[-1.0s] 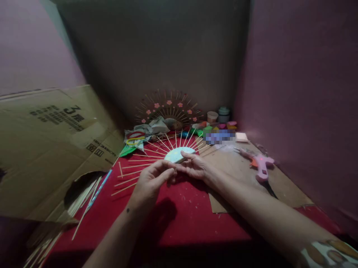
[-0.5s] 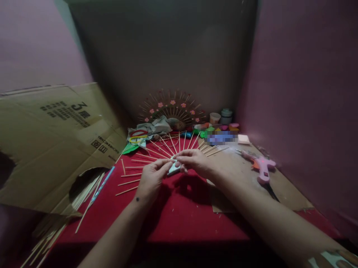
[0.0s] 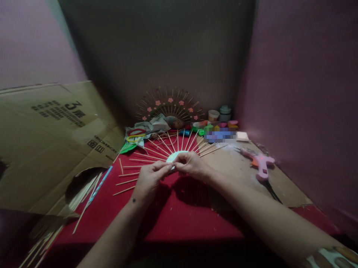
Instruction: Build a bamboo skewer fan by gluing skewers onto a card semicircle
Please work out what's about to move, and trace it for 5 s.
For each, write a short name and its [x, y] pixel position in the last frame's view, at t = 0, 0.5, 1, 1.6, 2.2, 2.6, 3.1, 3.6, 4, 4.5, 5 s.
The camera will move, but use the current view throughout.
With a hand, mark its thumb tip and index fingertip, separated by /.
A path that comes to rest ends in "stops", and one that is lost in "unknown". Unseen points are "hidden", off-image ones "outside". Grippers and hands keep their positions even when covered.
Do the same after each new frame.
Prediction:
left hand: [175, 166]/[176, 164] [174, 169]/[177, 157] [166, 171]/[178, 158] [164, 171]/[178, 160] [164, 171]/[178, 167] [163, 170]/[176, 164] [163, 171]/[176, 165] [164, 173]/[178, 166] [166, 172]/[176, 162] [169, 170]/[173, 161] [173, 174]/[176, 161]
right hand: [173, 166]/[173, 168] [178, 156]/[181, 158] [178, 156]/[177, 159] [178, 156]/[177, 160] [178, 164]/[178, 167] [179, 162]/[177, 165] [179, 163]/[176, 166] [178, 161]/[178, 166] [177, 161]/[176, 162] [173, 164]/[172, 162] [174, 159]/[176, 162]

